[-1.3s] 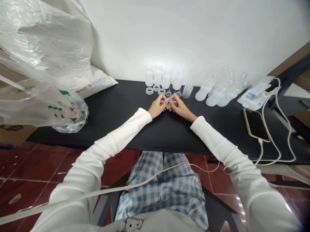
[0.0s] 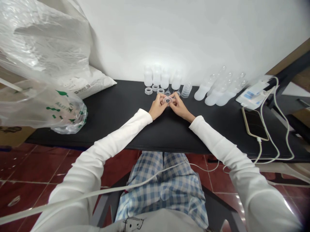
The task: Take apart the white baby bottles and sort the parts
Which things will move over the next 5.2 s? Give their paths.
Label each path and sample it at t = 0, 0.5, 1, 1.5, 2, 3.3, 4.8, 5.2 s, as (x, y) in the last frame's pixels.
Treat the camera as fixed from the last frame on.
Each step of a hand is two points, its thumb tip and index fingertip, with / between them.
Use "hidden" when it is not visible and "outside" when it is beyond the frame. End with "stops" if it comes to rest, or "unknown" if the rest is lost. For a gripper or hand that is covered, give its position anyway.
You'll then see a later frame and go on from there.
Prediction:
clear silicone nipple: (168, 101) (168, 101) (168, 103) (168, 104) (168, 103) (168, 102) (174, 97) (174, 100)
left hand: (171, 101)/(165, 99) (171, 98)/(166, 99) (170, 101)/(165, 101) (171, 100)/(166, 102) (169, 101)/(165, 102) (170, 104)/(164, 100) (153, 93)/(152, 85) (146, 80)/(135, 71)
right hand: (166, 100)/(169, 100) (167, 99)/(170, 100) (167, 100)/(170, 101) (167, 100)/(171, 102) (167, 100)/(170, 102) (166, 101)/(170, 101) (172, 97)/(176, 97) (175, 93)/(176, 100)

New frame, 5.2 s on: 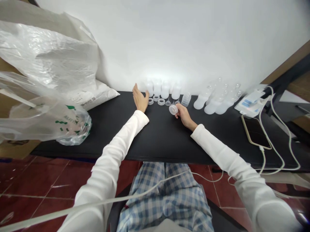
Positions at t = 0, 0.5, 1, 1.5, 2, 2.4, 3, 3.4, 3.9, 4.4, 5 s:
white baby bottle body: (150, 88) (149, 87) (150, 87) (157, 99) (160, 110) stops
left hand: (147, 91)/(137, 83) (148, 92)/(145, 88) (152, 92)/(146, 88) (157, 103)/(152, 94) (160, 110)/(158, 106) (156, 100)/(156, 108) (158, 104)/(158, 110) (159, 99)/(158, 108) (159, 103)/(159, 109) stops
right hand: (175, 103)/(176, 110) (174, 104)/(174, 112) (173, 104)/(174, 110) (178, 101)/(177, 105) (172, 109)/(172, 106) (172, 112)/(171, 110) (173, 110)/(175, 118) (170, 113)/(169, 104) (170, 113)/(170, 108) (169, 114)/(169, 106) (168, 115)/(167, 107)

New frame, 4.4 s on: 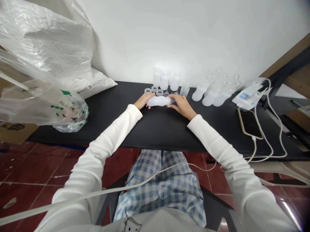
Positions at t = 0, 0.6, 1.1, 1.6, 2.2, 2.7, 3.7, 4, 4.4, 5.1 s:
translucent screw ring: (169, 101) (169, 102) (169, 103) (172, 100) (175, 101) (173, 108) (173, 107) (169, 95) (170, 98) (171, 102)
clear silicone nipple: (172, 101) (173, 102) (173, 103) (175, 102) (178, 101) (177, 109) (178, 108) (174, 94) (175, 97) hidden
white baby bottle body: (157, 101) (157, 101) (158, 102) (161, 100) (163, 102) (162, 107) (163, 106) (157, 97) (158, 100) (160, 102)
clear bottle cap: hidden hidden hidden hidden hidden (186, 90) (201, 89) (191, 92) (178, 96) (175, 102)
left hand: (158, 91)/(157, 100) (157, 93)/(158, 100) (159, 93)/(158, 100) (162, 105)/(162, 95) (163, 106)/(165, 97) (162, 108)/(163, 103) (162, 105)/(163, 101) (156, 93)/(157, 93) (158, 93)/(158, 96) (161, 95)/(159, 97)
right hand: (167, 106)/(167, 97) (166, 106)/(165, 98) (166, 106)/(166, 100) (171, 102)/(169, 97) (180, 94)/(175, 90) (183, 93)/(184, 85) (197, 86)/(200, 81) unknown

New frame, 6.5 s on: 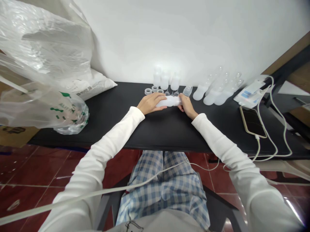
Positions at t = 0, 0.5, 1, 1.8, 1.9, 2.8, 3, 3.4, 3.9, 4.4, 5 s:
translucent screw ring: (177, 101) (171, 98) (174, 101) (177, 102) (177, 97) (176, 95) (179, 92) (203, 89) (202, 87) (200, 83) (200, 83)
clear silicone nipple: hidden (176, 99) hidden hidden hidden (181, 93) (184, 89) (207, 83) (206, 82) (204, 78) (204, 78)
white baby bottle body: (166, 101) (160, 100) (163, 100) (166, 102) (165, 99) (165, 100) (170, 102) (195, 100) (196, 95) (195, 91) (195, 91)
clear bottle cap: (180, 101) (176, 99) (178, 100) (181, 102) (181, 96) (182, 93) (184, 89) (207, 83) (206, 81) (204, 78) (204, 78)
left hand: (166, 107)/(165, 99) (157, 89)/(157, 96) (166, 101)/(161, 98) (169, 108)/(167, 99) (166, 101)/(164, 94) (166, 104)/(164, 97) (168, 107)/(169, 98) (166, 108)/(167, 105) (165, 108)/(167, 105) (165, 107)/(167, 105) (160, 102)/(161, 92)
right hand: (180, 90)/(178, 101) (170, 101)/(173, 95) unknown

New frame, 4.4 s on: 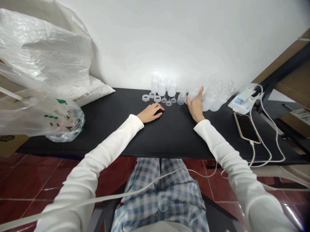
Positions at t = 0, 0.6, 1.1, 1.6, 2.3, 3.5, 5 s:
translucent screw ring: (157, 99) (157, 99) (158, 104) (160, 104) (162, 105) (165, 105) (164, 108)
clear silicone nipple: (169, 102) (169, 102) (168, 104) (171, 106) (164, 104) (165, 106) (164, 110)
left hand: (162, 113)/(164, 111) (157, 107)/(158, 98) (158, 109)/(157, 105) (158, 101)/(156, 102) (160, 99)/(159, 103) (164, 109)/(161, 102) (164, 107)/(163, 107)
right hand: (187, 95)/(201, 86) (175, 105)/(171, 102) (170, 107)/(167, 101) (170, 107)/(169, 104) (165, 108)/(163, 106) (164, 109)/(166, 105) (164, 106)/(167, 108)

